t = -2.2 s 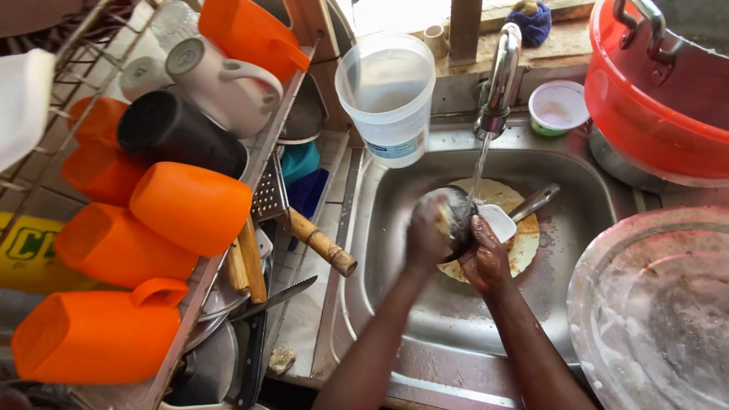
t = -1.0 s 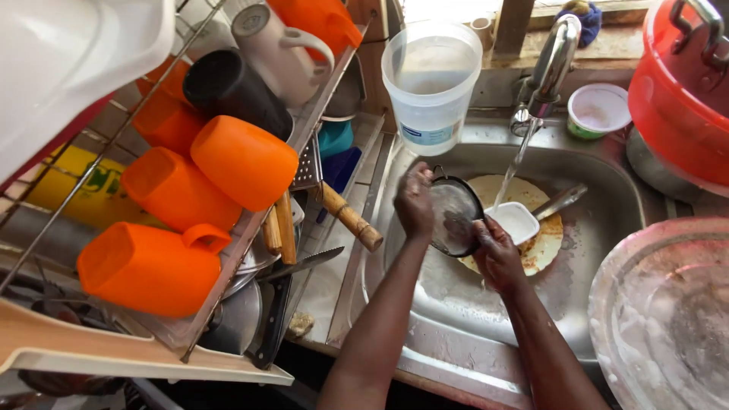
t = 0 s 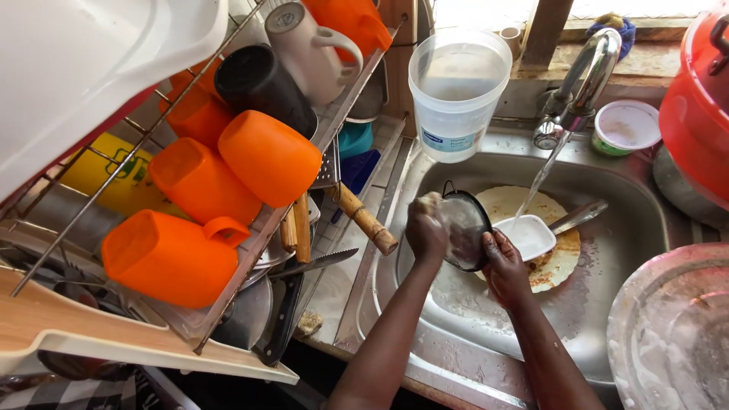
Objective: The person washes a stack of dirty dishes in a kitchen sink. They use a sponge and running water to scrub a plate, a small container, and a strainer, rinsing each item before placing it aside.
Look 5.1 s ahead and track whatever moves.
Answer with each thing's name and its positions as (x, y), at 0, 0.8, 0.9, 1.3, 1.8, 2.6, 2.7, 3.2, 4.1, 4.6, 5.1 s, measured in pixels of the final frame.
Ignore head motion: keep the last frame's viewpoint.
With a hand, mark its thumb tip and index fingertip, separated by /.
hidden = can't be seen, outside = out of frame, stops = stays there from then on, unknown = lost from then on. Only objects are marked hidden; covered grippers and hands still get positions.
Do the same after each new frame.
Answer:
black-rimmed mesh strainer: (462, 230) (450, 215) (454, 203) (476, 240) (470, 216) (480, 230) (472, 232) (468, 237) (464, 241) (463, 244) (458, 239)
green and yellow sponge: (428, 203) (489, 233) (478, 210) (478, 208) (442, 223) (497, 266) (496, 261) (475, 239) (467, 225) (475, 229) (483, 234)
left hand: (438, 203)/(430, 208) (483, 233)/(489, 221) (474, 214)/(475, 202) (490, 216)/(495, 212) (447, 209)/(436, 217) (510, 281)/(508, 256) (498, 288)/(503, 267) (472, 257)/(471, 236) (473, 221)/(471, 216) (475, 227)/(476, 220) (486, 235)/(486, 224)
right hand: (484, 233)/(476, 227) (479, 236)/(473, 225) (480, 234)/(474, 224) (484, 233)/(478, 224) (496, 223)/(490, 217) (525, 208)/(492, 222) (514, 227)/(497, 229) (499, 219)/(499, 201) (489, 223)/(492, 207) (492, 226)/(494, 212) (495, 227)/(497, 214)

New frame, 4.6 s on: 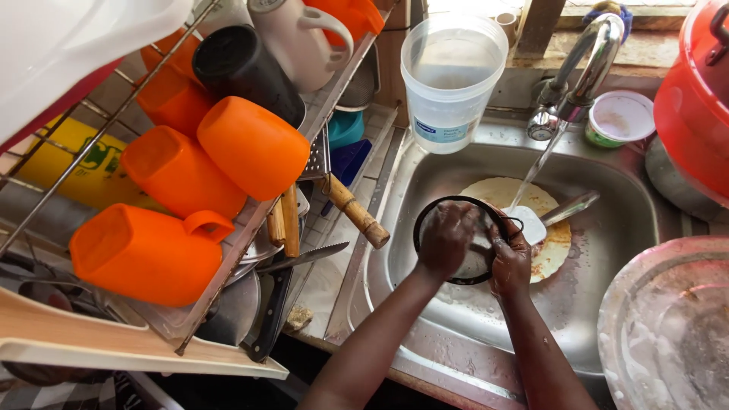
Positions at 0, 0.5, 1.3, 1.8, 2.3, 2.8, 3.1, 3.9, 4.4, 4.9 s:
black-rimmed mesh strainer: (459, 239) (453, 233) (464, 237) (462, 233) (503, 235) (511, 230) (504, 236) (491, 213) (507, 212) (519, 203)
green and yellow sponge: (471, 224) (478, 229) (463, 247) (483, 265) (406, 174) (390, 173) stops
left hand: (472, 222)/(472, 214) (482, 230)/(483, 219) (470, 258)/(464, 246) (484, 264)/(491, 256) (416, 186)/(412, 168) (520, 206)/(500, 218) (513, 177)/(509, 193) (533, 215)/(521, 201) (511, 177)/(505, 181) (505, 183)/(482, 185)
right hand: (490, 221)/(492, 206) (492, 222)/(495, 208) (492, 222)/(491, 207) (492, 226)/(490, 210) (533, 221)/(539, 211) (535, 225)/(528, 220) (540, 215)/(522, 224) (520, 214)/(504, 208) (534, 203)/(507, 195) (537, 205)/(511, 197)

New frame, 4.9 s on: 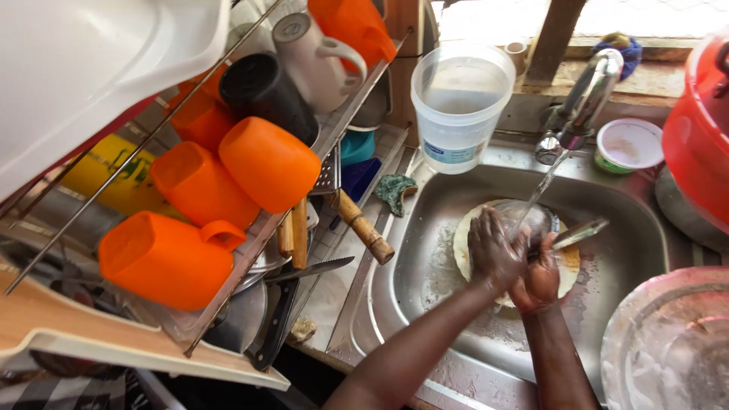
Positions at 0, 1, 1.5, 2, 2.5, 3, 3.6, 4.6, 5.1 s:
black-rimmed mesh strainer: (524, 225) (516, 240) (533, 235) (519, 235) (529, 231) (520, 241) (494, 233) (482, 242) (486, 226)
left hand: (511, 205)/(489, 206) (512, 217)/(506, 215) (551, 290)/(528, 250) (546, 283)/(537, 269) (548, 274)/(532, 253) (519, 277)/(515, 282) (531, 244)/(525, 218) (512, 228)/(515, 210) (500, 232)/(498, 216)
right hand: (541, 228)/(516, 219) (554, 241)/(534, 237) (590, 241)/(532, 219) (551, 237)/(537, 240) (559, 230)/(534, 230) (563, 232)/(539, 225) (532, 232)/(513, 227) (525, 242)/(506, 228) (509, 249)/(500, 240)

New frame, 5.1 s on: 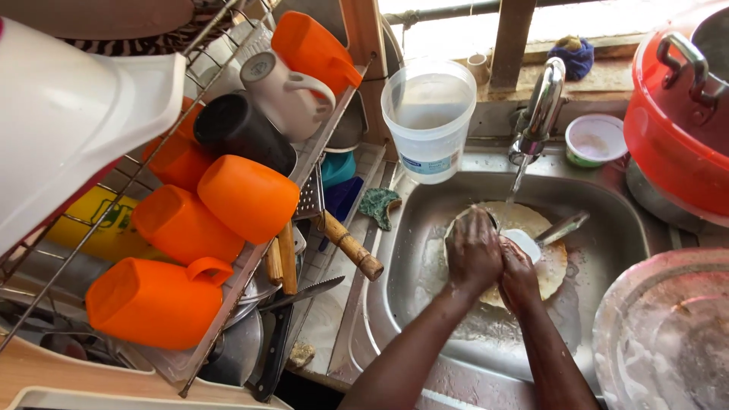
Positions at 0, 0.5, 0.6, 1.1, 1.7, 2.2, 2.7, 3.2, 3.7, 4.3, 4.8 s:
black-rimmed mesh strainer: (476, 228) (496, 236) (488, 260) (488, 259) (488, 261) (497, 263) (489, 270) (474, 259) (355, 151) (353, 147) (356, 144)
small white plastic tub with blue label: (521, 245) (521, 245) (521, 245) (521, 245) (521, 245) (521, 245) (521, 245) (521, 245) (521, 245) (521, 245) (511, 256)
left hand: (489, 232)/(486, 217) (503, 255)/(507, 231) (484, 233)/(483, 226) (519, 152)/(522, 157) (504, 176)/(499, 179) (461, 219)/(465, 229) (450, 218)/(456, 229) (423, 221)/(429, 225) (333, 176)/(339, 174) (334, 163)/(327, 166) (494, 278)/(486, 257)
right hand: (501, 249)/(492, 241) (510, 243)/(510, 240) (509, 241)/(506, 243) (522, 231)/(514, 246) (521, 229)/(514, 253) (578, 231)/(534, 238) (584, 231)/(533, 225) (602, 238)/(546, 221) (586, 231)/(532, 223) (582, 227)/(531, 223) (572, 239)/(559, 239)

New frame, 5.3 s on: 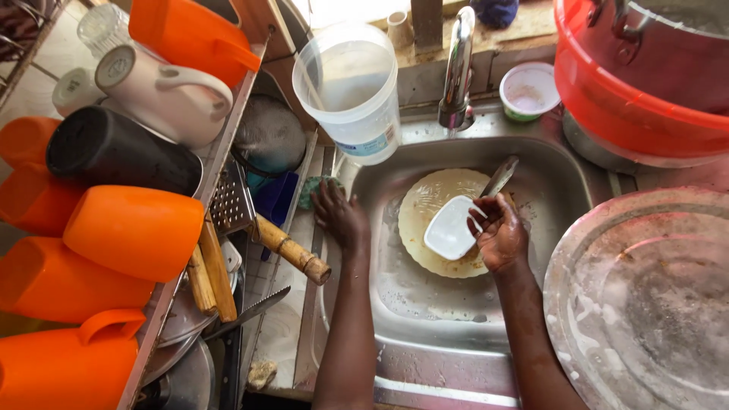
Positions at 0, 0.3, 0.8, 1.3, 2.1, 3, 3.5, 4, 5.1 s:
green and yellow sponge: (314, 191) (396, 202) (471, 222) (444, 220) (425, 209) (437, 211) (482, 243) (472, 232) (433, 212)
small white plastic tub with blue label: (452, 228) (460, 228) (487, 225) (487, 225) (498, 230) (438, 205) (443, 237) (446, 239) (452, 262)
left hand: (355, 200)/(332, 180) (394, 216)/(394, 201) (457, 221)/(449, 208) (428, 215)/(424, 216) (432, 203)/(425, 209) (435, 225)/(423, 206) (448, 207)/(438, 192) (477, 237)/(463, 215) (449, 205)/(455, 219)
right hand: (500, 196)/(486, 199) (454, 211)/(441, 204) (467, 200)/(468, 219) (444, 221)/(448, 208) (481, 195)/(479, 205) (420, 250)/(419, 237) (496, 231)/(485, 225) (506, 207)/(497, 232) (503, 218)/(498, 213)

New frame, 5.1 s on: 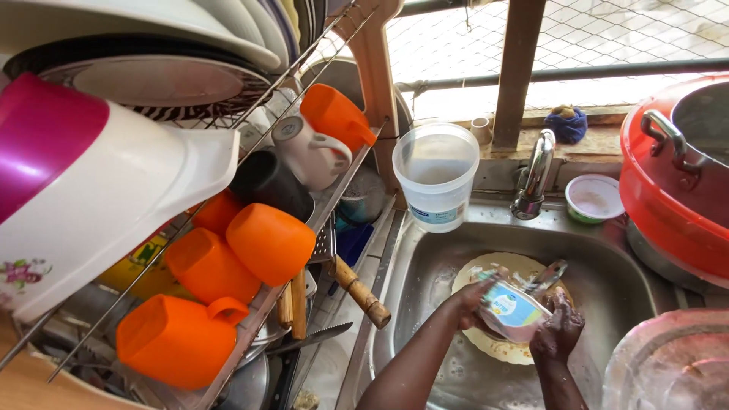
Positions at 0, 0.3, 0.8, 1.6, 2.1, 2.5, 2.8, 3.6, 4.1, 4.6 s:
green and yellow sponge: (490, 277) (480, 267) (498, 262) (516, 279) (489, 257) (504, 294) (494, 265) hidden hidden (523, 273)
small white plastic tub with blue label: (513, 311) (531, 293) (516, 286) (514, 267) (507, 277) (497, 276) (490, 274) (505, 267) (494, 277) (512, 264)
left hand: (505, 274)/(508, 292) (496, 247)/(491, 266) (525, 278)/(504, 249) (530, 284)/(508, 248) (495, 267)/(481, 236) (500, 299)/(508, 295) (503, 278)/(512, 270) (511, 293)/(513, 299) (496, 288)/(506, 287) (530, 279)/(523, 277)
right hand: (557, 297)/(552, 293) (572, 290)/(564, 287) (520, 301)/(523, 286) (535, 290)/(521, 289) (520, 262)/(516, 260) (508, 263)/(520, 258) (507, 266)/(507, 262) (500, 264)/(522, 251) (486, 271)/(505, 255) (537, 256)/(527, 249)

